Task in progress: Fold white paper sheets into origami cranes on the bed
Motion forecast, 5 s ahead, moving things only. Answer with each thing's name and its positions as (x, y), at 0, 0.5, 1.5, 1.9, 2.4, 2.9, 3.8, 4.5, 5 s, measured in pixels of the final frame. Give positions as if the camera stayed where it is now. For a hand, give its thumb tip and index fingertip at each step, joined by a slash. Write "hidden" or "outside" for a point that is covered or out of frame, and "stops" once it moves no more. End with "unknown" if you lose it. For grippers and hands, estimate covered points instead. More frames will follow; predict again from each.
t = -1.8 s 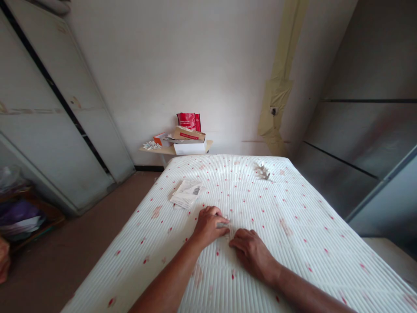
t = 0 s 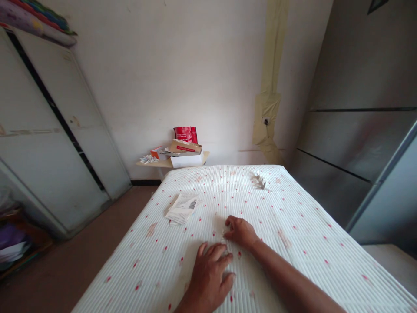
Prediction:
partly folded white paper crane: (223, 237) (222, 240) (223, 239) (220, 241) (218, 243) (215, 239) (223, 247) stops
left hand: (234, 276)/(237, 260) (216, 256)/(222, 256) (216, 243)/(220, 241) (215, 242)/(217, 247) (217, 241)/(218, 244) (212, 241)/(209, 227) (223, 239)/(222, 217) (219, 251)/(222, 256) (218, 250)/(219, 255)
right hand: (228, 236)/(227, 227) (234, 235)/(221, 232) (231, 242)/(221, 230) (223, 239)/(223, 241) (222, 234)/(222, 240) (224, 236)/(225, 242) (228, 233)/(225, 225) (234, 239)/(230, 238) (230, 248)/(230, 253)

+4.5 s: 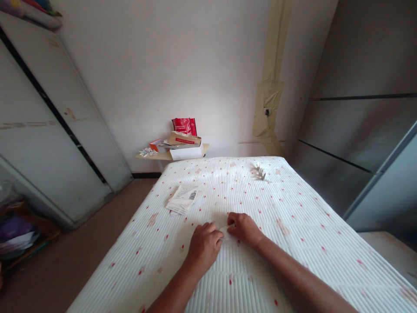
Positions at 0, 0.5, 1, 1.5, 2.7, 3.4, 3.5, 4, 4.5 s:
left hand: (219, 239)/(222, 243) (218, 238)/(219, 242) (220, 236)/(220, 243) (219, 236)/(219, 244) (217, 233)/(220, 236) stops
right hand: (233, 227)/(230, 226) (230, 235)/(230, 240) (228, 233)/(230, 240) (228, 234)/(229, 241) (231, 229)/(227, 234) (232, 232)/(229, 233) stops

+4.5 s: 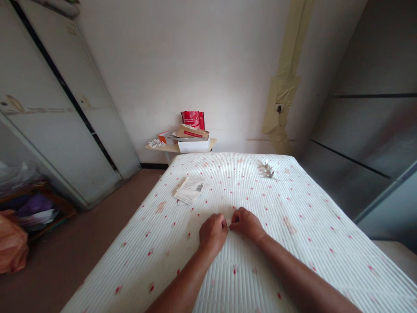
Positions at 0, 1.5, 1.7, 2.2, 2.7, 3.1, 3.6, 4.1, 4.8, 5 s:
partly folded white paper crane: (229, 226) (231, 232) (234, 233) (228, 227) stops
left hand: (223, 226)/(224, 227) (234, 240)/(228, 231) (241, 242)/(230, 231) (221, 233)/(225, 226) (223, 232)/(227, 231) (225, 230)/(226, 232) (223, 227)/(227, 232) stops

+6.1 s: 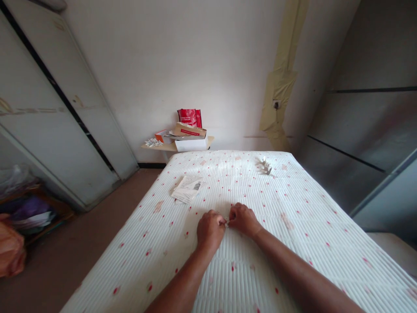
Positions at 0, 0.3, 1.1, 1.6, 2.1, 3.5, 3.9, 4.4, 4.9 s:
right hand: (232, 223)/(232, 222) (234, 222)/(232, 221) (234, 225)/(230, 225) (229, 223)/(232, 225) (228, 217)/(226, 220) (231, 218)/(230, 220) (228, 219)/(228, 217) (237, 215)/(234, 215) (230, 219)/(226, 222)

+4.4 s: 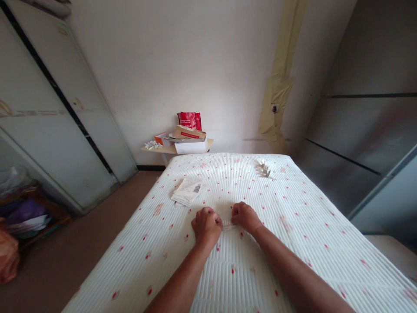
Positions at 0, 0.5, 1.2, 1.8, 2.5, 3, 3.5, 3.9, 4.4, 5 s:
left hand: (218, 223)/(219, 224) (216, 222)/(218, 223) (220, 231)/(224, 233) (221, 230)/(223, 235) (218, 227)/(220, 229) (218, 228)/(219, 226) (218, 228)/(220, 227) (219, 231)/(224, 232) (224, 230)/(224, 228) (227, 231)/(225, 219)
right hand: (237, 218)/(234, 218) (230, 221)/(226, 225) (231, 226)/(227, 226) (231, 229)/(228, 232) (232, 225)/(228, 227) (233, 226)/(229, 226) (235, 225)/(229, 223) (236, 223)/(228, 223) stops

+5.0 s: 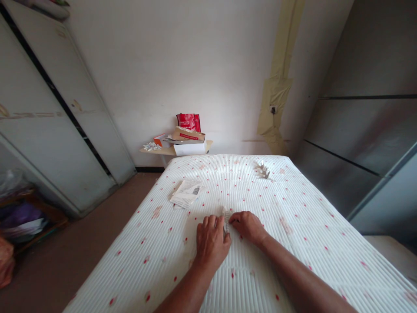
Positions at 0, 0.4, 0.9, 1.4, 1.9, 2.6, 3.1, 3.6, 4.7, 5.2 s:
left hand: (226, 234)/(224, 221) (221, 233)/(225, 220) (223, 231)/(225, 221) (212, 227)/(224, 225) (219, 230)/(222, 230) (216, 229)/(223, 227) (216, 227)/(223, 227) (218, 225)/(220, 229) (218, 226)/(219, 226) (217, 226)/(219, 225)
right hand: (236, 222)/(230, 223) (235, 214)/(225, 213) (229, 217)/(223, 217) (227, 224)/(224, 222) (226, 225)/(224, 227) (225, 226)/(226, 230) (227, 222)/(226, 226) (227, 222)/(225, 225) stops

